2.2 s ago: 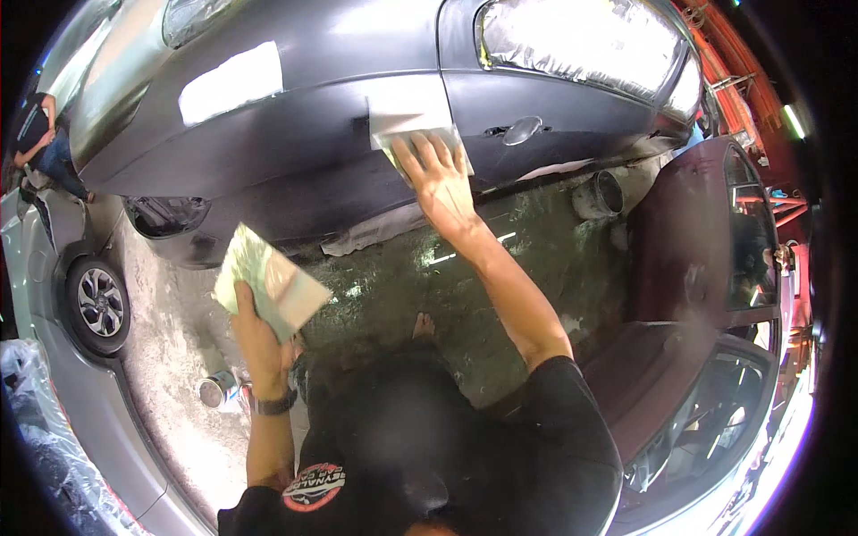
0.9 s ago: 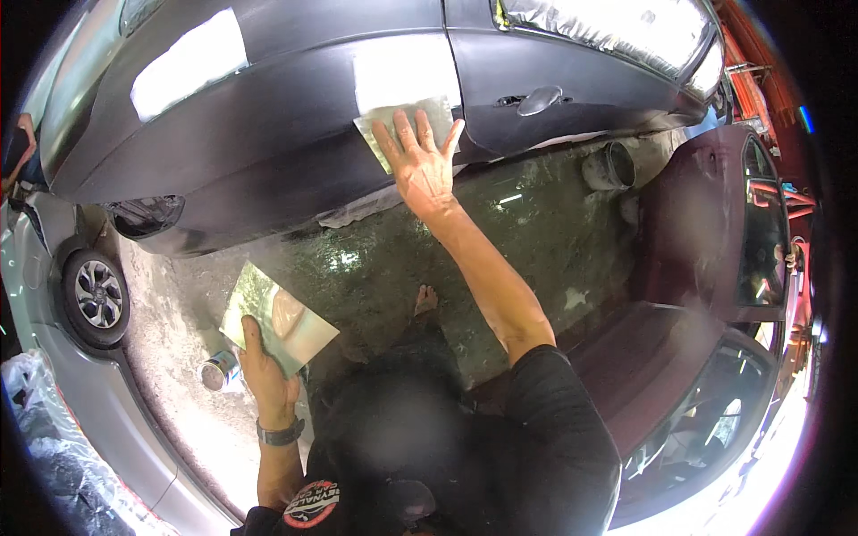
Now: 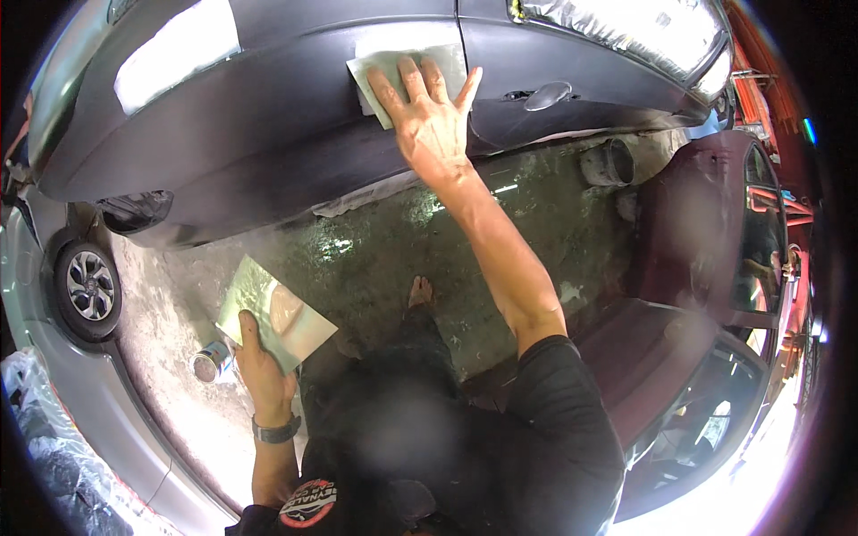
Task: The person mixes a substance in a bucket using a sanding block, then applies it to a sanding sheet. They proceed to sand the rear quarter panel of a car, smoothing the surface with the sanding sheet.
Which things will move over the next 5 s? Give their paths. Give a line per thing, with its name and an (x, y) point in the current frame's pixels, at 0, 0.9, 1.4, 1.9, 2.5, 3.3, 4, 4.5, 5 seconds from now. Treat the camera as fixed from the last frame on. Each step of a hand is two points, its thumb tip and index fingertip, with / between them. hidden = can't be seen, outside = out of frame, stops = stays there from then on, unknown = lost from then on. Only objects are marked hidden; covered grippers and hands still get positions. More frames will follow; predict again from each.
metal plate with pink body filler: (273, 314) (277, 321) (275, 323) (277, 326) (283, 324) stops
metal filler spreader: (406, 83) (406, 70) (399, 113) (434, 105) (440, 63) (438, 90) (395, 137) (434, 68) (418, 78)
left hand: (242, 316)/(260, 297) (248, 321)/(268, 304) (245, 321)/(262, 305) (249, 324)/(264, 308) (255, 322)/(271, 307) (257, 319)/(271, 309) (254, 324)/(271, 314) (261, 318)/(276, 309) (259, 318)/(277, 310)
right hand: (402, 102)/(371, 71) (401, 85)/(370, 51) (398, 129)/(371, 95) (434, 125)/(409, 87) (427, 80)/(408, 45) (427, 109)/(414, 70) (394, 153)/(373, 122) (428, 86)/(415, 49) (411, 96)/(394, 60)

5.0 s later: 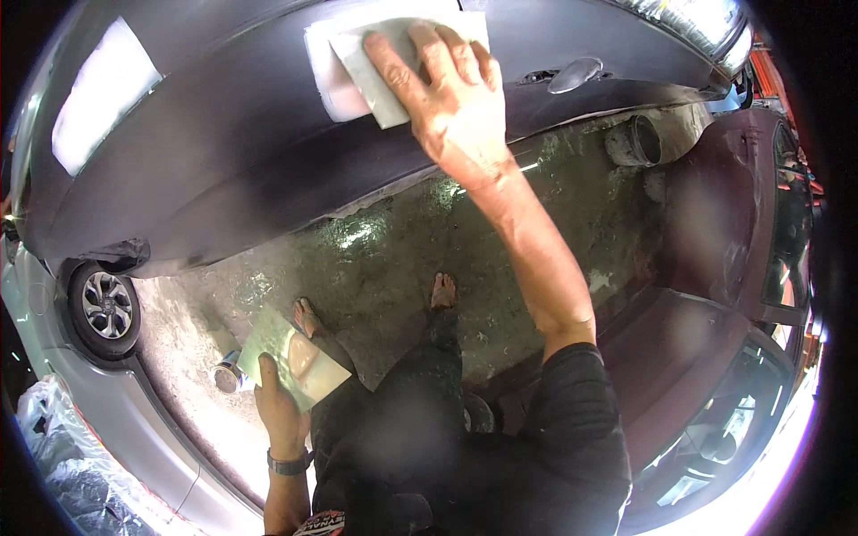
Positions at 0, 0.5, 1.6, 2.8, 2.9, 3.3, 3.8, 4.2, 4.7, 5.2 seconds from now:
metal plate with pink body filler: (291, 359) (287, 361) (294, 352) (300, 345) (300, 344) (301, 344) (298, 345) (301, 345) (332, 287) (309, 314)
metal filler spreader: (410, 66) (415, 139) (450, 99) (418, 78) (412, 97) (443, 95) (422, 69) (436, 108) (396, 267) (432, 57)
left hand: (259, 358)/(280, 344) (255, 360)/(272, 344) (267, 347)/(280, 335) (273, 341)/(286, 327) (272, 340)/(286, 326) (273, 341)/(291, 330) (271, 341)/(287, 328) (275, 339)/(292, 329) (294, 288)/(316, 271) (269, 309)/(293, 291)
right hand: (404, 89)/(373, 45) (416, 155)/(387, 120) (447, 125)/(420, 93) (408, 103)/(388, 57) (407, 125)/(385, 84) (440, 124)/(421, 75) (420, 89)/(392, 48) (437, 133)/(413, 106) (412, 297)/(387, 255) (446, 88)/(411, 34)

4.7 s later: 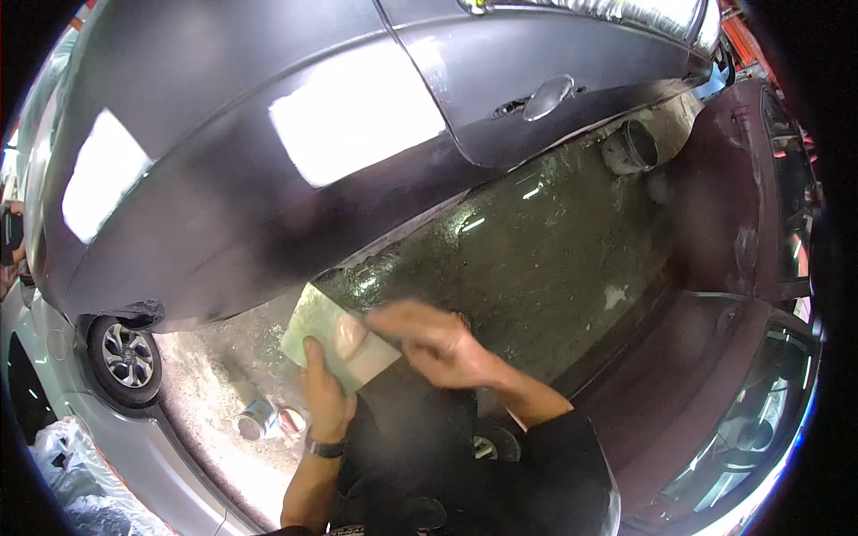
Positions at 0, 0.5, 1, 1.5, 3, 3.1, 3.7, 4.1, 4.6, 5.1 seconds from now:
metal plate with pink body filler: (337, 339) (315, 366) (316, 368) (313, 371) (326, 365) (329, 363) (310, 355) (311, 360) (311, 367) (313, 368)
metal filler spreader: (391, 319) (397, 112) (383, 132) (407, 161) (426, 165) (430, 177) (395, 128) (377, 136) (415, 189) (487, 75)
left hand: (300, 342)/(321, 324) (278, 362)/(300, 344) (280, 365)/(305, 347) (283, 367)/(305, 352) (295, 359)/(319, 346) (297, 356)/(320, 341) (270, 352)/(295, 333) (277, 358)/(299, 340) (279, 361)/(302, 346) (278, 365)/(302, 350)
right hand: (411, 346)/(380, 309) (417, 140)/(373, 93) (392, 151)/(350, 117) (410, 189)/(380, 165) (430, 192)/(406, 164) (433, 201)/(410, 171) (410, 166)/(363, 114) (386, 164)/(340, 130) (418, 209)/(394, 180) (505, 108)/(475, 56)

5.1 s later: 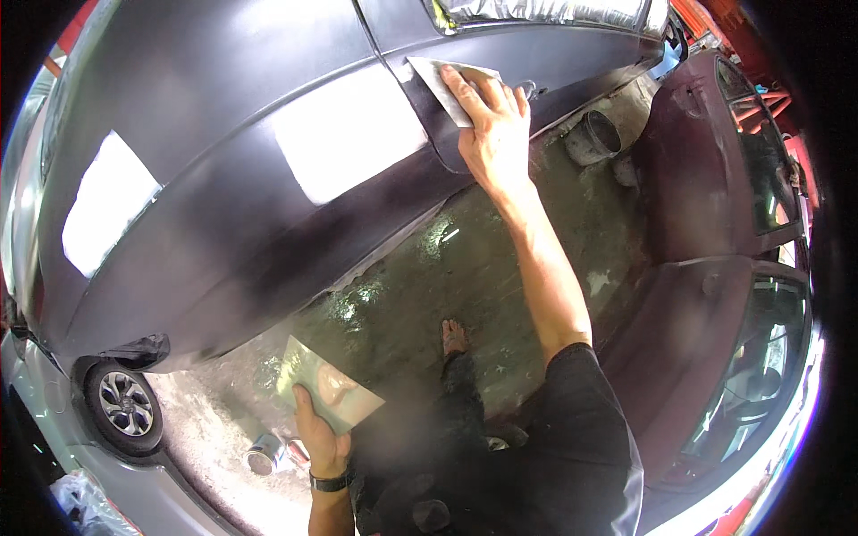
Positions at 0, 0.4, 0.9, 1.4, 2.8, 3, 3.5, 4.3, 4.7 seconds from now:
metal plate with pink body filler: (326, 386) (327, 387) (279, 412) (212, 426) (205, 434) (207, 433) (207, 430) (237, 401) (207, 430)
metal filler spreader: (456, 88) (466, 75) (494, 307) (406, 410) (422, 79) (420, 73) (422, 80) (433, 268) (392, 378)
left hand: (291, 388)/(313, 371) (292, 387)/(314, 369) (245, 411)/(269, 390) (180, 419)/(205, 403) (169, 427)/(187, 405) (170, 430)/(190, 404) (170, 426)/(191, 400) (208, 390)/(239, 376) (166, 410)/(204, 403)
right hand: (474, 116)/(444, 73) (470, 94)/(441, 69) (497, 321)/(495, 310) (406, 425)/(406, 405) (434, 98)/(432, 85) (427, 90)/(427, 79) (432, 95)/(434, 89) (450, 245)/(440, 232) (392, 380)/(383, 355)

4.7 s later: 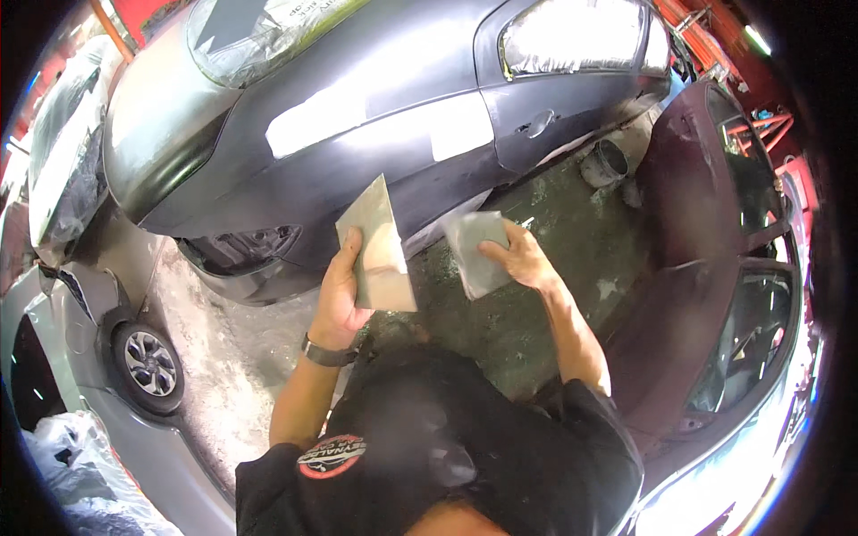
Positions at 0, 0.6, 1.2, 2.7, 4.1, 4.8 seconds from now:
metal plate with pink body filler: (377, 249) (360, 239) (382, 239) (310, 32) (309, 42) (305, 40)
metal filler spreader: (479, 252) (422, 265) (441, 237) (351, 172) (326, 120) (352, 156)
left hand: (351, 231)/(382, 229) (342, 239)/(363, 281) (355, 230)/(389, 214) (308, 8)/(328, 16) (303, 13)/(327, 20) (300, 12)/(325, 19)
right hand: (480, 250)/(474, 239) (430, 299)/(396, 279) (464, 283)/(425, 251) (346, 173)/(358, 169) (325, 113)/(321, 122) (357, 151)/(346, 156)

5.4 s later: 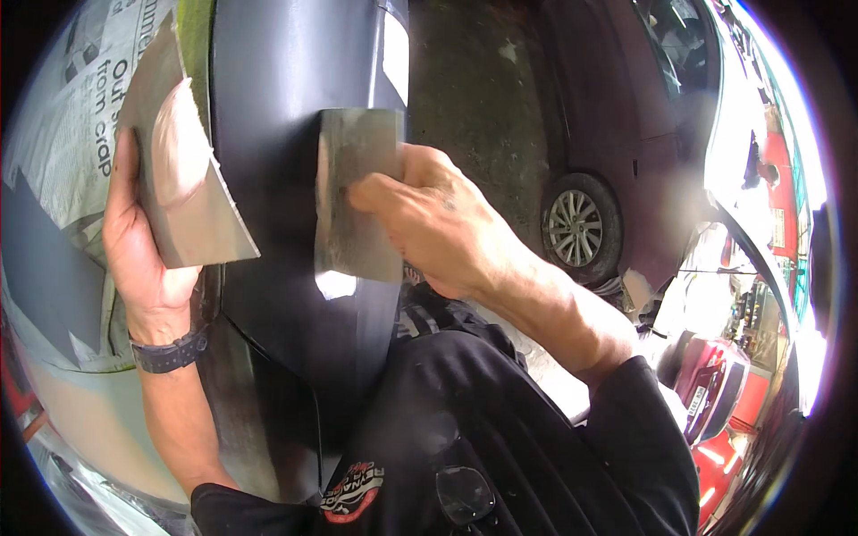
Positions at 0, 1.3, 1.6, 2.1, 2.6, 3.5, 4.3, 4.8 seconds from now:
metal filler spreader: (361, 194) (376, 207) (406, 198) (395, 198) (356, 202) (395, 229) (409, 225) (395, 219)
right hand: (361, 192)/(358, 205) (374, 210)/(376, 221) (411, 183)/(404, 198) (393, 182)/(391, 196) (361, 206)/(365, 223) (400, 216)/(399, 229) (415, 220)/(411, 231) (395, 203)/(390, 225)

